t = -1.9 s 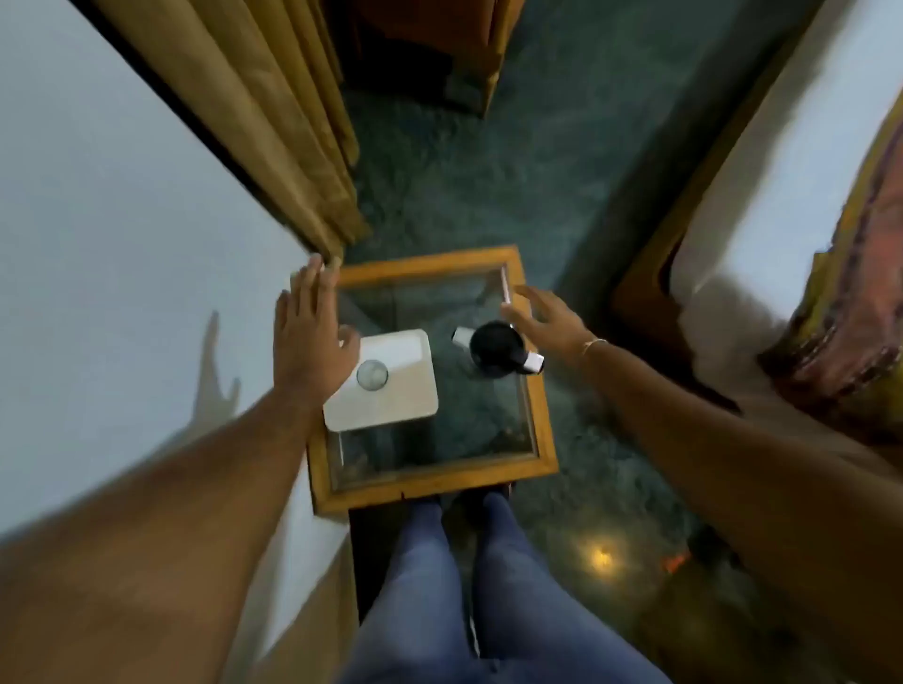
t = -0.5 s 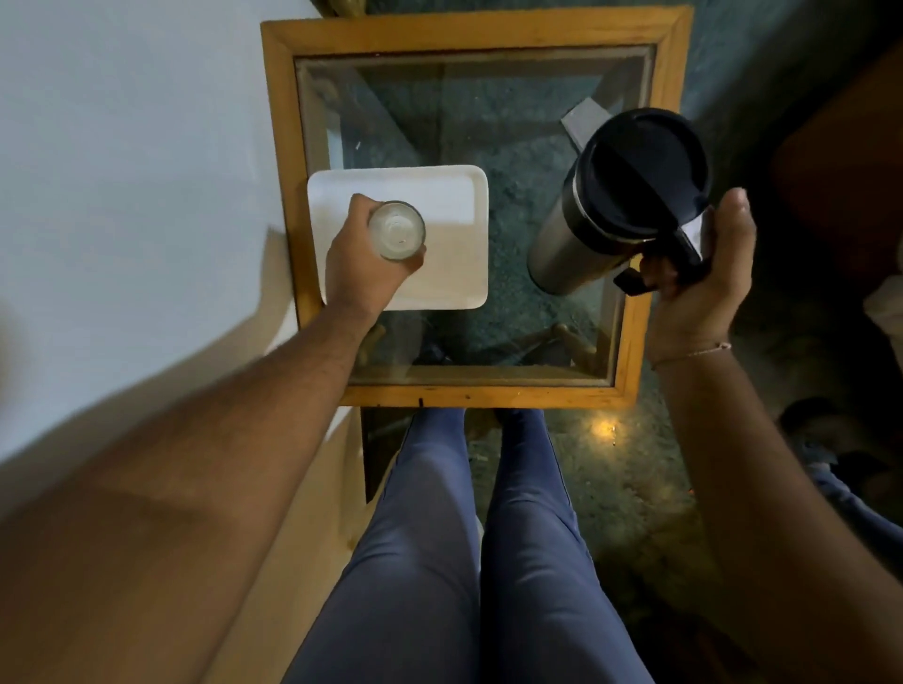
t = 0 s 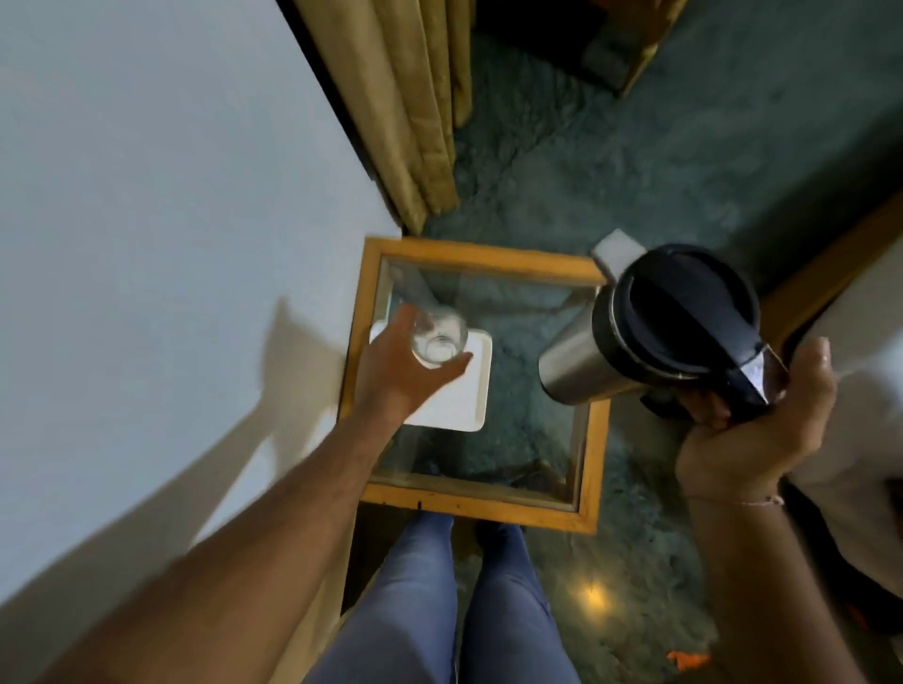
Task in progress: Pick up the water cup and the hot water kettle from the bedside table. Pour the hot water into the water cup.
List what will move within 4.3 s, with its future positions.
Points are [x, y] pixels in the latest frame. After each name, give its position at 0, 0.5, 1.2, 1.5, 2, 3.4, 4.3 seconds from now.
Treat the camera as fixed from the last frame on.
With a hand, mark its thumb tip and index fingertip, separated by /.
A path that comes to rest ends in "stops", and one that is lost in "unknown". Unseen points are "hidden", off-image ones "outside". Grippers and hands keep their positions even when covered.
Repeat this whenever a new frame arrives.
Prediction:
clear drinking glass: [439, 337] [451, 53] hidden hidden hidden hidden hidden
left hand: [473, 349]/[431, 313] [583, 94]/outside unknown

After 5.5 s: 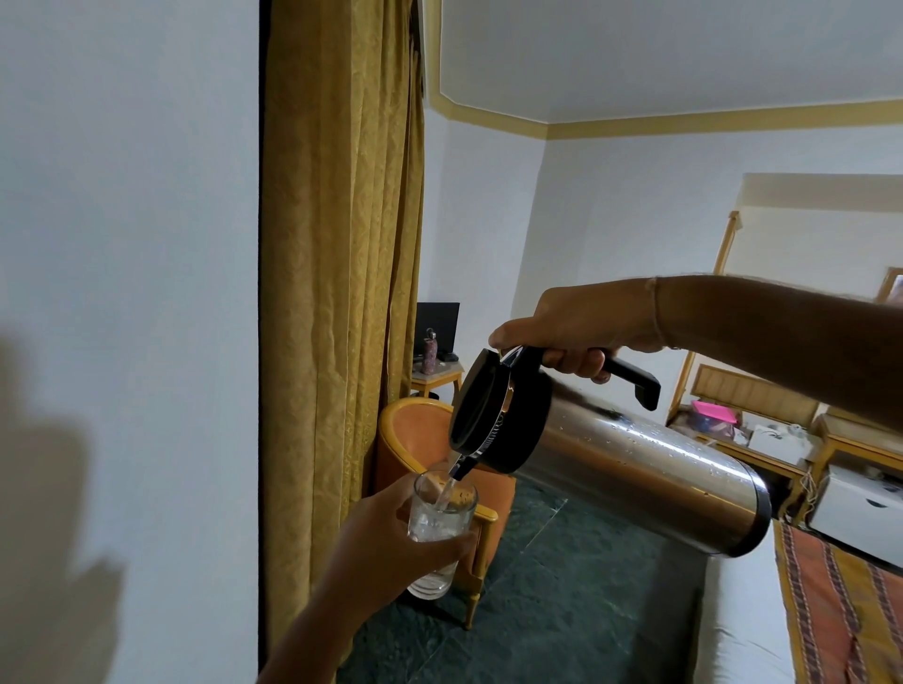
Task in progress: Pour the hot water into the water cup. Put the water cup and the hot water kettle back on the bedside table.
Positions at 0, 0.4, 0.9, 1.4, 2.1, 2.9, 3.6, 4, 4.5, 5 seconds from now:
clear drinking glass: [439, 533] [442, 537] [441, 538] [443, 545] [441, 531] [407, 563] outside outside outside outside
steel kettle with black lid: [610, 454] [611, 461] [611, 463] [612, 478] [581, 513] [562, 582] outside outside outside outside
left hand: [473, 541]/[445, 495] [477, 547]/[450, 496] [478, 548]/[454, 494] [480, 554]/[454, 499] [481, 533]/[452, 481] [446, 579]/[411, 524] outside outside outside outside
right hand: [488, 337]/[559, 356] [490, 345]/[558, 364] [490, 342]/[562, 364] [499, 350]/[572, 375] [619, 334]/[657, 413] [654, 512]/[643, 552] outside outside outside outside

